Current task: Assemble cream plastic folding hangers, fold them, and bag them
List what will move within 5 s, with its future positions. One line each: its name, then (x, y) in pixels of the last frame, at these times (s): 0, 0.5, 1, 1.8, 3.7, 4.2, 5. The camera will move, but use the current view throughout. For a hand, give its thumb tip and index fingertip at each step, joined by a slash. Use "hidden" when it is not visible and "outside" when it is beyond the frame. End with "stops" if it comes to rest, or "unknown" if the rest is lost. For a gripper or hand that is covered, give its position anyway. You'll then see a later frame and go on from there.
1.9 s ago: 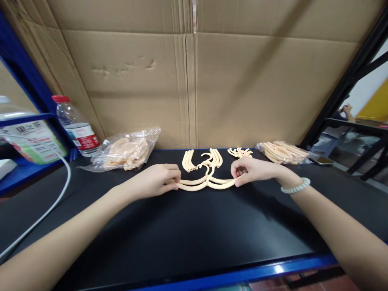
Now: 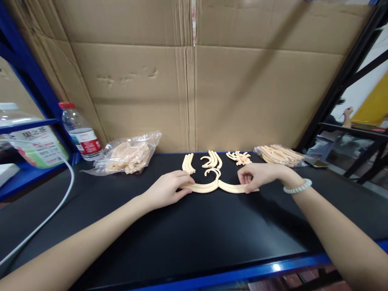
cream folding hanger: (218, 186) (218, 185) (215, 182) (216, 182) (210, 186) stops
cream folding hanger: (218, 182) (218, 181) (215, 179) (216, 178) (209, 181) stops
left hand: (190, 189)/(195, 188) (190, 186)/(193, 185) (193, 170)/(193, 168) (196, 187)/(199, 185) unknown

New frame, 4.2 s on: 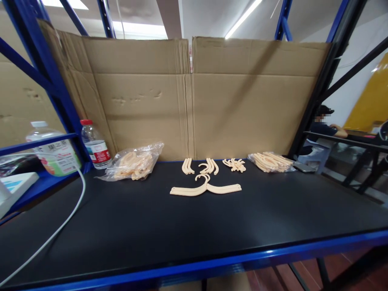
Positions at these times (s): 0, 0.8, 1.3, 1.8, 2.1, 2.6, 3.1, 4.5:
cream plastic hanger arm: (184, 167) (184, 167) (181, 169) (180, 167) (192, 182) (188, 183) (182, 180) (183, 184)
cream plastic hanger hook: (204, 171) (204, 171) (202, 169) (213, 164) (209, 175) (207, 182) (210, 180) (206, 181)

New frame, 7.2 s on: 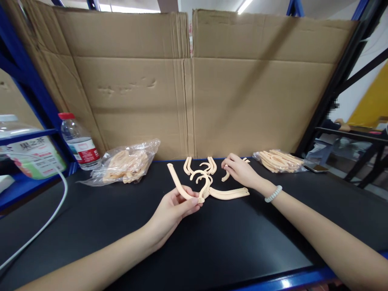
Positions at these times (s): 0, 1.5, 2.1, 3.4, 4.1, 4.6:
cream plastic hanger arm: (180, 188) (179, 188) (180, 191) (175, 191) (172, 184) (182, 190)
cream plastic hanger hook: (203, 179) (194, 182) (194, 188) (187, 190) (192, 174) (213, 174)
cream plastic hanger arm: (227, 172) (210, 168) (207, 179) (206, 185) (217, 183) (228, 193)
left hand: (202, 199)/(194, 196) (202, 203)/(198, 197) (205, 208)/(199, 205) (201, 204)/(193, 202) (196, 193)/(191, 192) (182, 190)/(180, 185)
right hand: (227, 166)/(222, 170) (209, 186)/(209, 184) (204, 198)/(201, 195) (199, 206)/(199, 202) (212, 186)/(215, 182) (235, 195)/(240, 189)

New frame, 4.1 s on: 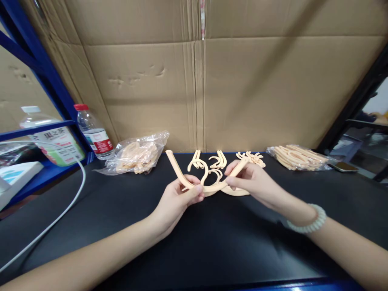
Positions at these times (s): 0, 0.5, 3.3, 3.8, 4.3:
cream plastic hanger arm: (181, 176) (192, 183) (202, 200) stops
cream plastic hanger hook: (201, 167) (223, 168) (213, 173) stops
cream plastic hanger arm: (229, 178) (240, 188) (238, 196) stops
left hand: (206, 187)/(200, 186) (192, 184)/(189, 178) unknown
right hand: (224, 181)/(227, 177) (247, 191)/(253, 185) (238, 175)/(241, 175) (230, 165)/(229, 165) (214, 165)/(210, 163)

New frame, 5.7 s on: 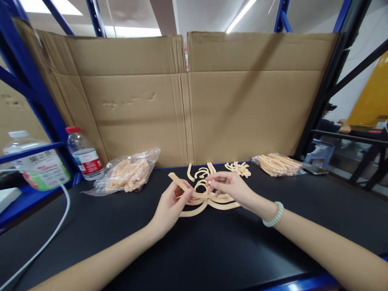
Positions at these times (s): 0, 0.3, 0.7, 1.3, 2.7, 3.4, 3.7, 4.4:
cream plastic hanger arm: (185, 188) (186, 194) (183, 196) (187, 202) (184, 195) (185, 197) (183, 198) (180, 196)
cream plastic hanger hook: (209, 181) (209, 175) (215, 177) (212, 184) (199, 186) (203, 186) (202, 186) (193, 187)
cream plastic hanger arm: (213, 169) (213, 169) (213, 169) (213, 169) (214, 169) (230, 164) (220, 158) (215, 179)
left hand: (192, 190)/(189, 189) (195, 197)/(192, 197) (194, 197)/(191, 197) (195, 201)/(194, 203) (207, 204)/(199, 201) (209, 209)/(200, 200) (207, 208)/(199, 202) (204, 204)/(194, 198)
right hand: (209, 182)/(205, 181) (209, 189)/(210, 184) (209, 187)/(212, 185) (207, 192)/(211, 193) (220, 178)/(212, 175) (228, 160)/(226, 162) (227, 159)/(227, 160) (207, 199)/(206, 196)

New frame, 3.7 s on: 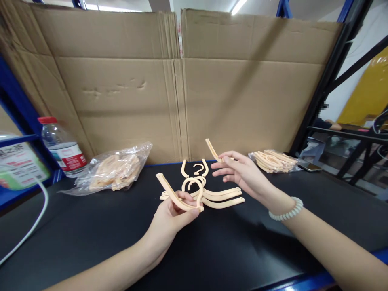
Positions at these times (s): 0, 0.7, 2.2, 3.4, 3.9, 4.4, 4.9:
cream plastic hanger arm: (174, 198) (170, 196) (183, 198) (177, 193) (166, 182) (176, 221) (178, 210)
cream plastic hanger hook: (195, 185) (185, 186) (196, 194) (190, 185) (193, 167) (205, 199) (196, 184)
cream plastic hanger arm: (215, 154) (210, 178) (203, 189) (203, 182) (219, 184) (223, 216) (219, 207)
left hand: (201, 209)/(192, 201) (197, 205)/(186, 197) (203, 215)/(196, 201) (199, 206)/(189, 197) (179, 186)/(172, 182) (167, 214)/(164, 212) (169, 212)/(163, 215)
right hand: (223, 155)/(223, 156) (201, 199)/(200, 195) (202, 217)/(200, 211) (192, 210)/(197, 202) (225, 185)/(227, 179) (235, 211)/(234, 206) (234, 207)/(233, 205)

